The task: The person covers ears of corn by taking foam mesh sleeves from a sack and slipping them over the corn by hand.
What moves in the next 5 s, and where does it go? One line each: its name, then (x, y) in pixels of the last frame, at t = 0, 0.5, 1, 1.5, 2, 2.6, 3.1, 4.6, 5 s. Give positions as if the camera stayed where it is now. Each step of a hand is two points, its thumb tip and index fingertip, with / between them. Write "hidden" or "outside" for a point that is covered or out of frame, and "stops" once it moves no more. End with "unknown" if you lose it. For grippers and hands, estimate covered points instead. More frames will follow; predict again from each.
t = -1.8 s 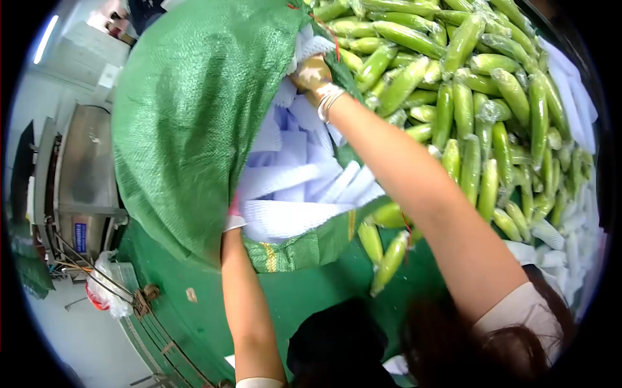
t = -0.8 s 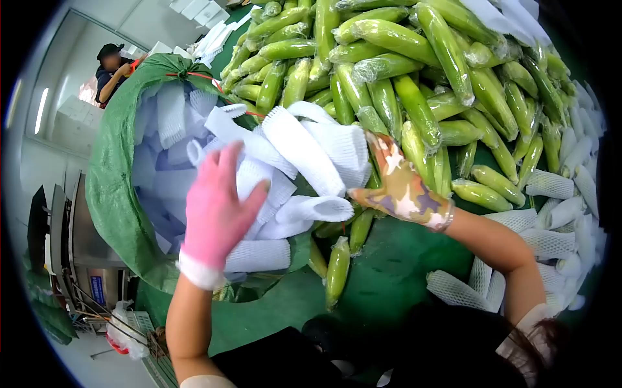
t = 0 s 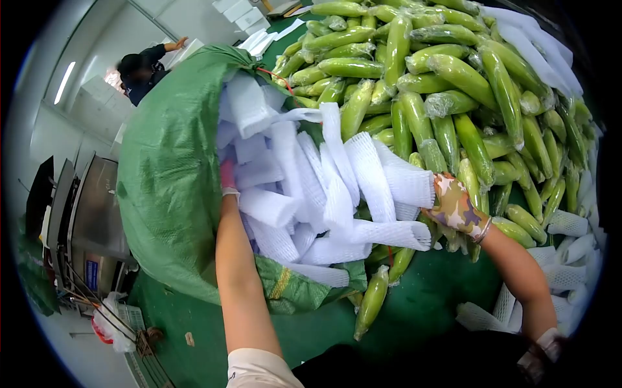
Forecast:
green woven sack: (190, 179) (179, 201) (187, 194) (187, 187) (206, 202) stops
white foam mesh sleeve: hidden hidden hidden hidden (473, 170) (513, 279) (479, 320) (471, 285) (485, 288)
wrapped ear of corn: hidden hidden hidden hidden hidden hidden (457, 279) (457, 275) (484, 288)
white foam mesh sleeve: hidden hidden hidden hidden hidden (418, 134) (468, 194) stops
left hand: (229, 158)/(216, 156) (240, 203)/(231, 192) (271, 194)/(258, 184) (298, 225)/(271, 201) (480, 282)/(499, 236) (444, 200)/(449, 173) (480, 289)/(477, 282) (445, 268)/(452, 272) (469, 269)/(469, 272)
right hand: (426, 208)/(424, 178) (228, 146)/(222, 120) (257, 131)/(255, 121) (397, 179)/(378, 149) (448, 185)/(467, 141) (510, 253)/(513, 218) (485, 287)/(478, 287) (464, 254)/(466, 259) (488, 260)/(478, 259)

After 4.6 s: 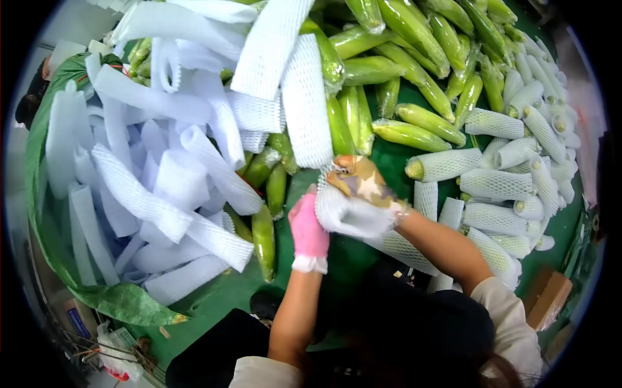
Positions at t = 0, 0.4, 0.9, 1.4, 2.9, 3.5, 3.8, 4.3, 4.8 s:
white foam mesh sleeve: (350, 209) (383, 207) (464, 248) (464, 248) (464, 248) hidden hidden hidden hidden
wrapped ear of corn: (326, 199) (381, 207) (464, 248) (464, 248) (464, 248) hidden hidden hidden hidden
white foam mesh sleeve: (307, 102) (307, 102) (337, 147) (423, 178) (506, 145) hidden hidden hidden hidden
wrapped ear of corn: (339, 126) (339, 126) (339, 126) (339, 126) (527, 138) hidden hidden hidden hidden
white foam mesh sleeve: (272, 44) (272, 44) (272, 44) (272, 44) (272, 44) (409, 195) (410, 179) (433, 102) (403, 136)
wrapped ear of corn: (410, 135) (410, 135) (410, 135) (410, 135) (410, 135) (410, 135) (410, 135) (424, 135) (426, 151)
left hand: (311, 192)/(323, 196) (356, 187)/(357, 190) (340, 184)/(331, 172) (381, 130)/(378, 118) (468, 157)/(465, 141) (400, 168)/(399, 159) (410, 130)/(415, 128) (414, 90)/(408, 87) (411, 159)/(413, 143)
right hand: (331, 172)/(337, 177) (377, 173)/(365, 173) (423, 162)/(432, 116) (384, 127)/(381, 126) (509, 169)/(504, 145) (423, 148)/(426, 112) (419, 135)/(420, 132) (431, 119)/(427, 116) (437, 159)/(435, 154)

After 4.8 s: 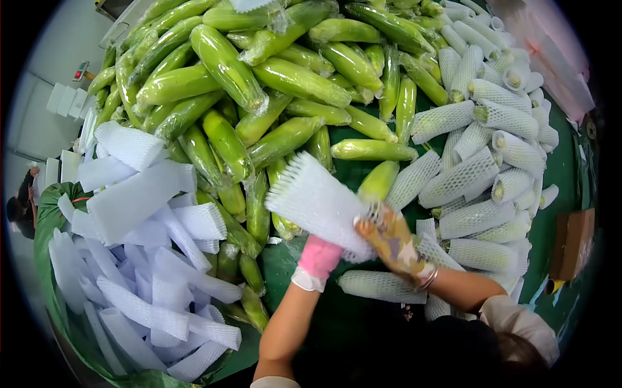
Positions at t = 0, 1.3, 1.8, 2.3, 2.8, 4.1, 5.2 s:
white foam mesh sleeve: (321, 206) (467, 258) hidden hidden hidden hidden hidden
wrapped ear of corn: (374, 189) (468, 252) hidden hidden hidden hidden hidden
white foam mesh sleeve: (141, 199) (141, 199) (327, 257) (379, 116) (336, 178) (443, 267) hidden
wrapped ear of corn: (374, 150) (374, 150) (374, 150) (384, 155) (392, 159) (443, 267) hidden
left hand: (348, 215)/(349, 194) (136, 215)/(105, 223) (286, 221)/(282, 189) (356, 135)/(351, 125) (365, 183)/(355, 170) (392, 135)/(392, 144) (203, 298)/(183, 275)
right hand: (365, 212)/(365, 205) (474, 275)/(482, 240) (303, 249)/(288, 206) (386, 133)/(377, 131) (367, 171)/(369, 162) (412, 142)/(406, 138) (325, 287)/(280, 252)

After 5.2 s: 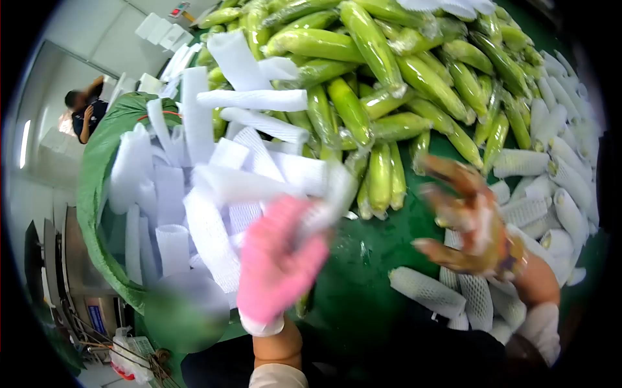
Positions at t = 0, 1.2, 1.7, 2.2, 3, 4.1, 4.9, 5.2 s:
white foam mesh sleeve: (326, 204) (395, 227) (424, 253) (415, 224) hidden hidden hidden hidden
wrapped ear of corn: (380, 177) (380, 184) (417, 251) (408, 221) hidden hidden hidden hidden
white foam mesh sleeve: hidden (379, 166) (379, 166) (379, 166) (393, 200) (404, 258) (433, 281) (419, 282)
wrapped ear of corn: (397, 175) (397, 175) (397, 175) (397, 175) hidden (411, 226) (424, 281) (417, 282)
left hand: (313, 228)/(304, 200) (382, 186)/(369, 185) (417, 257)/(413, 243) (420, 241)/(418, 227) (384, 204)/(389, 193) (431, 246)/(428, 233) (451, 237)/(452, 235) (347, 187)/(330, 177)
right hand: (430, 247)/(424, 199) (393, 190)/(392, 180) (416, 222)/(418, 222) (440, 225)/(433, 215) (413, 171)/(416, 147) (422, 225)/(422, 229) (448, 295)/(433, 257) (452, 290)/(453, 263)

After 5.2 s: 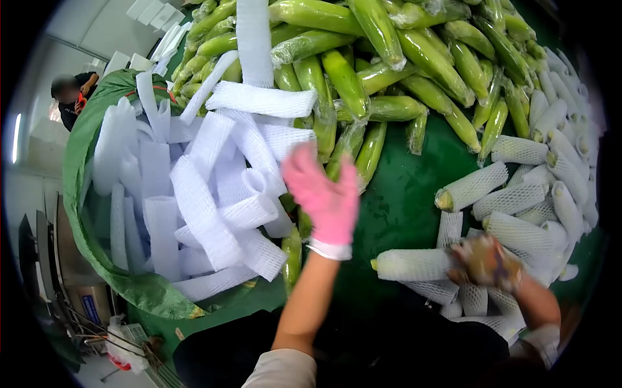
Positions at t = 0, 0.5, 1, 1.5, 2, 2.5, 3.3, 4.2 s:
white foam mesh sleeve: (416, 265) (422, 223) stops
wrapped ear of corn: (413, 265) (420, 223) stops
white foam mesh sleeve: hidden (368, 267) (406, 201) (395, 199) (420, 173) (439, 181) (468, 290) (482, 307)
wrapped ear of corn: (370, 155) (370, 155) (370, 155) (370, 155) (401, 179) (422, 171) (467, 289) (482, 307)
white foam mesh sleeve: hidden (354, 243) (354, 243) (354, 243) (354, 243) (354, 243) (352, 248) (450, 163)
left hand: (342, 160)/(324, 149) (346, 242)/(350, 240) (355, 163)/(363, 164) (365, 176)/(357, 175) (383, 160)/(389, 173) (382, 154)/(389, 163) (383, 233)/(373, 221) (420, 130)/(419, 128)
right hand: (449, 275)/(451, 247) (389, 246)/(383, 201) (390, 165)/(387, 167) (376, 165)/(380, 164) (397, 172)/(398, 167) (418, 153)/(415, 150) (477, 313)/(479, 277) (431, 128)/(433, 130)

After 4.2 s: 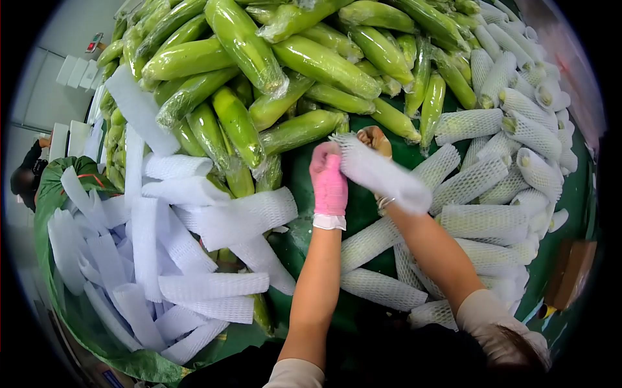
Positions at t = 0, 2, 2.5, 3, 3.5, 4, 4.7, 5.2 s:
white foam mesh sleeve: (381, 175) (368, 196) (460, 275) hidden hidden hidden hidden hidden
wrapped ear of corn: (342, 128) (370, 191) (463, 268) hidden hidden hidden hidden hidden
white foam mesh sleeve: (248, 217) (248, 217) (271, 205) (358, 234) (329, 147) (329, 259) (412, 183) (402, 152)
wrapped ear of corn: (301, 131) (301, 131) (301, 131) (301, 131) (301, 131) (320, 199) (334, 178) (341, 191)
left hand: (336, 148)/(335, 145) (370, 207)/(373, 203) (249, 238)/(233, 234) (292, 213)/(307, 189) (316, 177)/(318, 172) (364, 228)/(362, 213) (371, 182)/(366, 177) (378, 166)/(369, 163)
right hand: (351, 138)/(354, 140) (384, 229)/(372, 202) (463, 280)/(470, 237) (321, 210)/(325, 196) (360, 125)/(357, 129) (346, 223)/(348, 208) (386, 162)/(388, 148) (402, 167)/(405, 160)

